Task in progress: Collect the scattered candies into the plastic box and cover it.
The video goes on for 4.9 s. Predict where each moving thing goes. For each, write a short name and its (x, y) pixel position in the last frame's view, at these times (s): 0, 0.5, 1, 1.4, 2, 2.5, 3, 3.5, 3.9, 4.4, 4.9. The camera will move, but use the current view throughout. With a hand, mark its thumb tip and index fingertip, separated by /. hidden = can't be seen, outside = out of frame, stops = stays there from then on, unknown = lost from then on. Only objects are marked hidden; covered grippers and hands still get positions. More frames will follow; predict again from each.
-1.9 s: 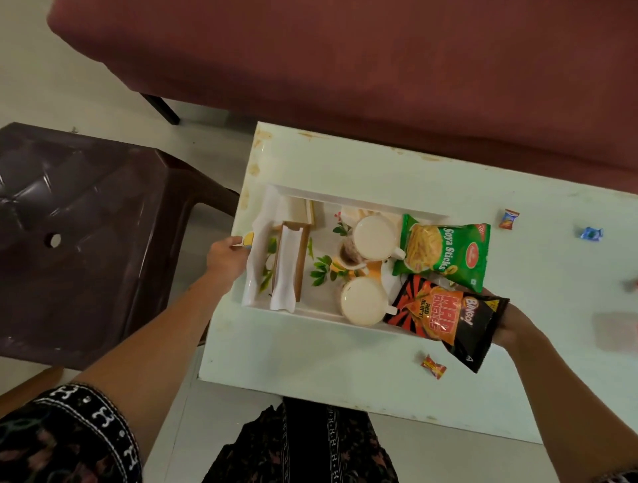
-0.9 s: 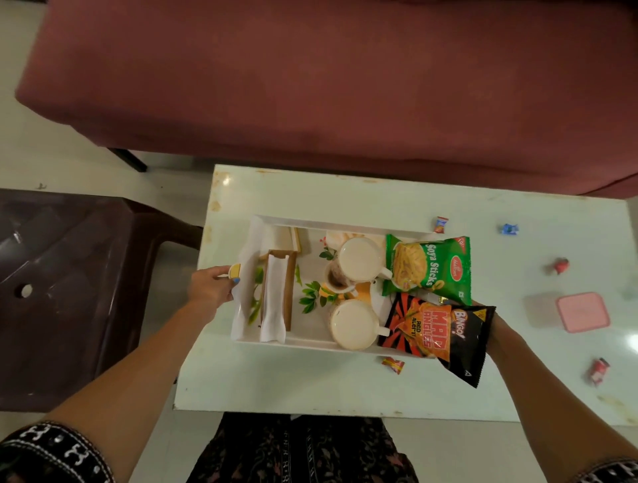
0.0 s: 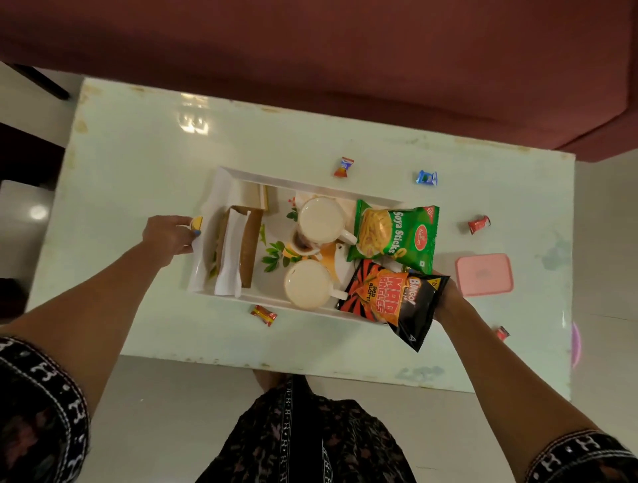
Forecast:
clear plastic box: (482, 276) (482, 276) (482, 276) (482, 276) (471, 313) (470, 319) (467, 309) (479, 311) (474, 297) stops
pink plastic lid: (484, 274) (484, 274) (484, 274) (484, 274) (489, 313) (489, 320) (509, 308) (531, 284) stops
orange and yellow wrapped candy: (263, 315) (263, 315) (263, 315) (263, 315) (263, 315) (263, 315) (263, 315) (263, 315) (263, 315) (263, 315) (294, 336)
red wrapped candy: (501, 334) (501, 334) (501, 334) (501, 334) (501, 334) (501, 334) (501, 334) (501, 334) (501, 334) (501, 334) (475, 339)
left hand: (199, 238)/(196, 226) (187, 239)/(180, 227) (329, 343)/(336, 330) (453, 398)/(466, 392) (463, 299)/(469, 307) (468, 309)/(458, 314) (459, 300)/(459, 305) (460, 306)/(471, 319) (443, 351)/(449, 359) (298, 324)/(262, 330) (309, 330)/(301, 330)
right hand: (418, 269)/(405, 267) (417, 281)/(407, 277) (473, 305)/(486, 297) (457, 259)/(500, 247) (473, 324)/(483, 290) (480, 323)/(494, 283) (505, 309)/(511, 276) (503, 292)/(510, 287) (495, 301)/(499, 292) (483, 340)/(506, 333) (469, 345)/(472, 336)

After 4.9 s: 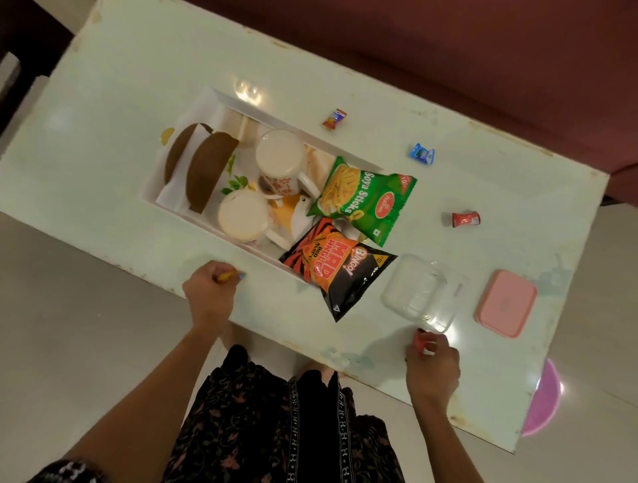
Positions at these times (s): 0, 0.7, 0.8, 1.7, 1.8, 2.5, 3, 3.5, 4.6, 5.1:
orange and yellow wrapped candy: (227, 275) (432, 315) (430, 305) (421, 306) stops
red wrapped candy: (422, 342) (473, 322) (467, 304) (461, 280) stops
red wrapped candy with dark ends: (466, 219) (466, 219) (466, 219) hidden hidden hidden (465, 273) (449, 288) stops
blue wrapped candy: (422, 153) (422, 153) (422, 153) hidden hidden (476, 147) (443, 292) (434, 293) stops
left hand: (243, 272)/(235, 270) (426, 316)/(434, 307) (431, 304)/(437, 289) (441, 162)/(441, 157) (430, 167)/(433, 163) (477, 156)/(476, 152) (442, 289)/(440, 281) (394, 173)/(401, 167) (450, 243)/(462, 244) (422, 292)/(444, 272)
right hand: (412, 346)/(420, 338) (459, 322)/(465, 320) (458, 306)/(462, 304) (453, 241)/(452, 224) (443, 246)/(452, 221) (456, 237)/(454, 221) (469, 279)/(475, 281) (459, 292)/(454, 283) (476, 300)/(474, 293) (488, 301)/(526, 303)

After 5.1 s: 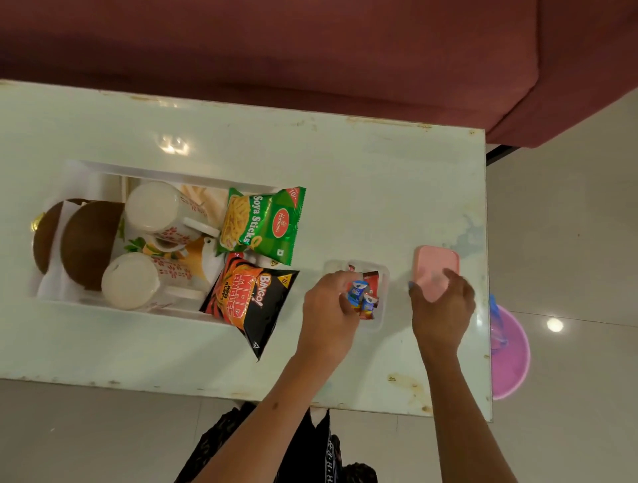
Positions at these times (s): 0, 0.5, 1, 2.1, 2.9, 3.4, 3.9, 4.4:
clear plastic box: (365, 296) (359, 295) (355, 295) (339, 341) (339, 341) (342, 341) (323, 273) (312, 271)
pink plastic lid: (436, 273) (425, 278) (361, 285) (339, 339) (339, 338) (343, 340) (323, 272) (310, 270)
left hand: (338, 298)/(354, 270) (335, 301)/(337, 283) (327, 307)/(336, 293) (328, 375)/(322, 294) (325, 372)/(320, 293) (328, 374)/(301, 317) (269, 388)/(278, 367) (227, 383)/(237, 364)
right hand: (411, 282)/(446, 271) (405, 276)/(449, 273) (335, 297)/(381, 277) (346, 378)/(354, 300) (348, 378)/(355, 302) (360, 354)/(365, 343) (339, 290)/(342, 283) (324, 284)/(328, 280)

